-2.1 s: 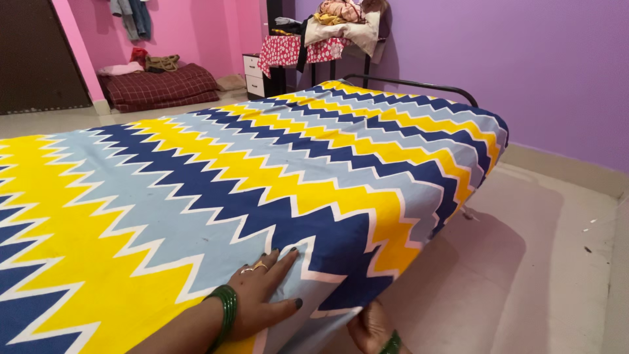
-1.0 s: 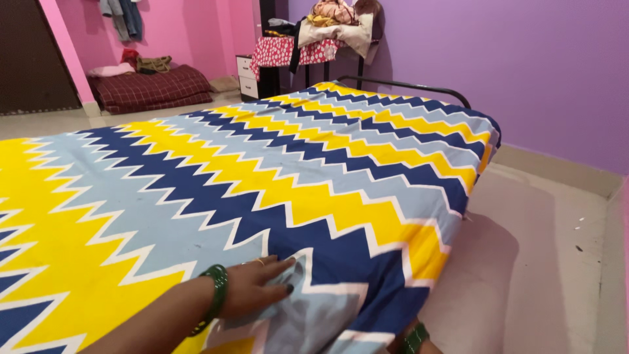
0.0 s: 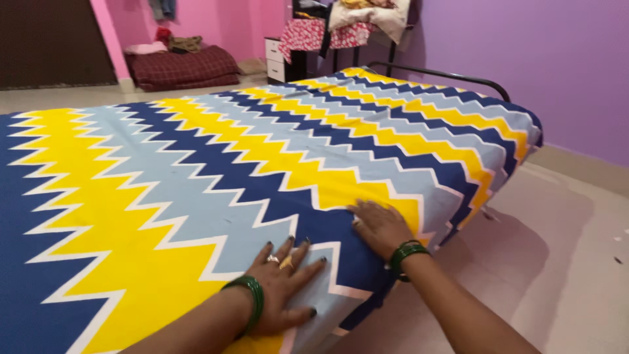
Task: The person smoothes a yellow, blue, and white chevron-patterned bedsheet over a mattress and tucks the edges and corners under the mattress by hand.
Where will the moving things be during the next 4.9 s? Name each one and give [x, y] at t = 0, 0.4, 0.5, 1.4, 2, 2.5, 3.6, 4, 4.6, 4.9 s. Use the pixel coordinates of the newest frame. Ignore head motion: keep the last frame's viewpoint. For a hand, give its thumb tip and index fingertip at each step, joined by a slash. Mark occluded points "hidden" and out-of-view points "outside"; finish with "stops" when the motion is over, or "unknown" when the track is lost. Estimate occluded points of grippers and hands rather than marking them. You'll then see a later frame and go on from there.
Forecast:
yellow, blue and white chevron bedsheet: [280, 157] [263, 166] [251, 174] [179, 197] [166, 203] [153, 205] [200, 191] [199, 189] [158, 199] [120, 211]
left hand: [312, 314]/[325, 258] [236, 333]/[255, 281] [226, 338]/[247, 285] outside/[123, 352] outside/[128, 302] [69, 350]/[113, 275] outside/[168, 353] outside outside outside
right hand: [354, 226]/[348, 206] [304, 249]/[293, 226] [294, 255]/[285, 230] [223, 353]/[168, 333] outside outside/[123, 343] outside outside outside outside

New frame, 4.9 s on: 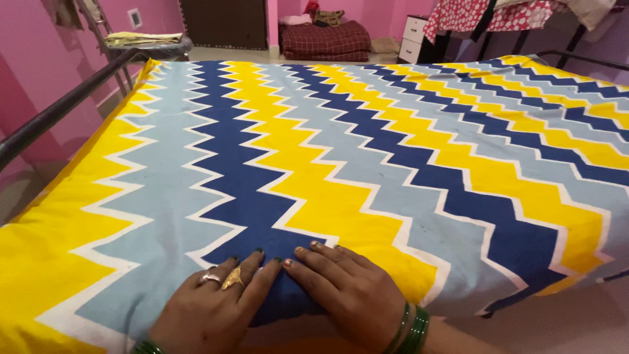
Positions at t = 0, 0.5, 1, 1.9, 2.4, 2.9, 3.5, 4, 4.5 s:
yellow, blue and white chevron bedsheet: [359, 152] [321, 155] [295, 157] [324, 166] [313, 170] [296, 168] [294, 163] [265, 165] [259, 166]
left hand: [246, 300]/[264, 264] [182, 347]/[218, 262] [202, 302]/[209, 268] [137, 329]/[151, 271] outside/[118, 268] outside/[6, 262] outside outside outside
right hand: [317, 295]/[295, 263] [253, 304]/[230, 254] [252, 290]/[226, 266] [179, 300]/[171, 272] outside/[156, 277] [103, 353]/[58, 293] outside/[15, 277] outside [48, 352]/outside

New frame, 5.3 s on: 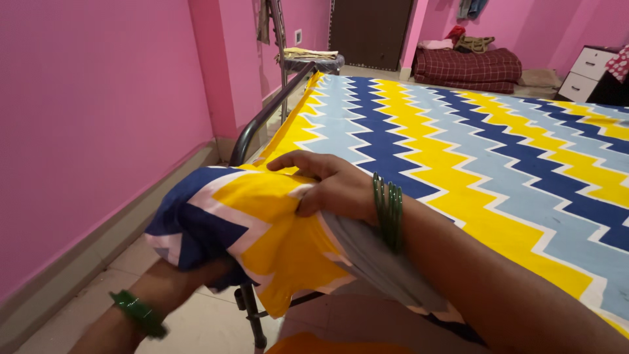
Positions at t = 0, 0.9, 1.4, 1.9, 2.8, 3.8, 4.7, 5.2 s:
yellow, blue and white chevron bedsheet: [460, 179] [459, 182] [458, 186] [451, 186] [477, 193] [507, 203] [504, 198] [529, 201]
left hand: [227, 264]/[226, 243] [191, 205]/[208, 205] [185, 223]/[212, 252] [182, 224]/[171, 223] [281, 251]/[273, 197] [328, 302]/[366, 265] [318, 302]/[344, 278] [366, 316]/[376, 266]
right hand: [302, 209]/[271, 168] [259, 336]/[229, 284] [252, 330]/[231, 295] [267, 326]/[246, 286] [345, 293]/[323, 253] outside/[353, 325] [402, 352]/[393, 319] outside

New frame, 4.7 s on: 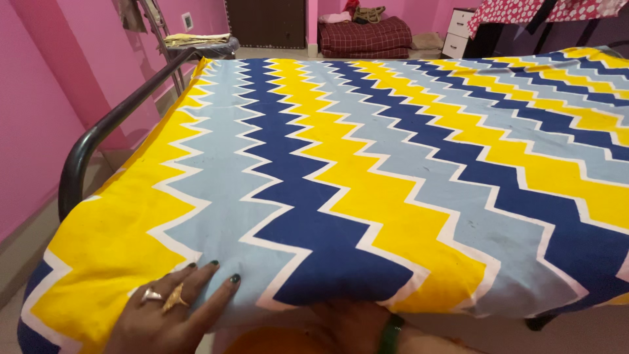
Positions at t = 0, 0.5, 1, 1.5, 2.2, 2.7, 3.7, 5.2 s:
yellow, blue and white chevron bedsheet: [374, 157] [385, 156] [402, 151] [418, 152] [444, 146] [499, 147] [491, 129] [489, 111]
left hand: [201, 308]/[226, 275] [252, 308]/[254, 254] [331, 291]/[361, 248] [360, 326]/[375, 267] [406, 316]/[466, 297] [527, 307]/[559, 271] [471, 185]/[456, 170] [512, 171]/[509, 171]
right hand: [309, 327]/[298, 297] [388, 340]/[366, 323] [407, 273]/[384, 248] [423, 324]/[405, 276] [502, 241]/[485, 213] [566, 235]/[558, 211] [547, 188]/[554, 178] [625, 170]/[619, 159]

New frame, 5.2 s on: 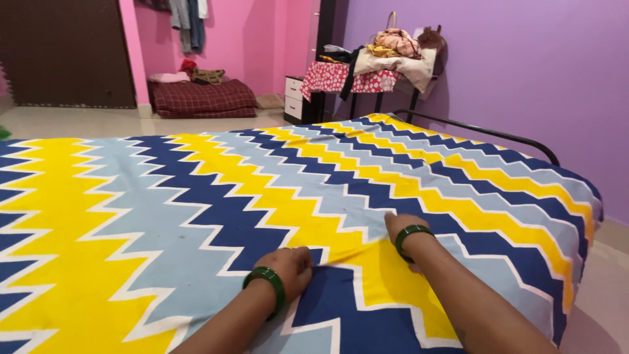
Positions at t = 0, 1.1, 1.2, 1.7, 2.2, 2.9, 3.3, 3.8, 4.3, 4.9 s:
yellow, blue and white chevron bedsheet: [285, 202] [300, 206] [298, 209] [284, 200] [290, 202] [295, 211] [291, 220] [307, 233] [312, 237] [327, 243]
left hand: [309, 272]/[308, 269] [281, 235]/[279, 235] [277, 228]/[275, 228] [261, 232]/[254, 223] [258, 206]/[258, 205] [299, 253]/[297, 230] [285, 280]/[284, 257] [301, 307]/[300, 278] [324, 310]/[316, 280] outside/[415, 333]
right hand: [398, 239]/[394, 228] [381, 212]/[375, 212] [380, 205]/[377, 204] [347, 212]/[343, 199] [343, 192]/[343, 190] [309, 240]/[311, 218] [312, 267]/[305, 249] [334, 279]/[333, 256] [401, 258]/[394, 243] [462, 329]/[447, 331]

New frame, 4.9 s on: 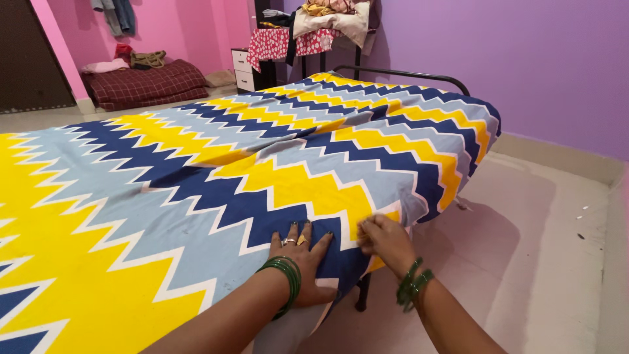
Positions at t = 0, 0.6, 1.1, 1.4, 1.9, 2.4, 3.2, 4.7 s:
yellow, blue and white chevron bedsheet: [246, 177] [247, 181] [247, 182] [254, 181] [256, 183] [263, 178] [251, 176] [250, 179]
left hand: [333, 297]/[327, 232] [335, 277]/[331, 239] [338, 258]/[330, 228] [342, 265]/[337, 228] [358, 268]/[350, 221] [349, 264]/[349, 216] [341, 296]/[344, 232] [326, 301]/[345, 235]
right hand: [366, 223]/[359, 230] [363, 273]/[342, 281] [355, 258]/[339, 260] [359, 266]/[331, 262] [385, 255]/[336, 250] [379, 249]/[330, 234] [361, 245]/[343, 253] [362, 218]/[361, 219]

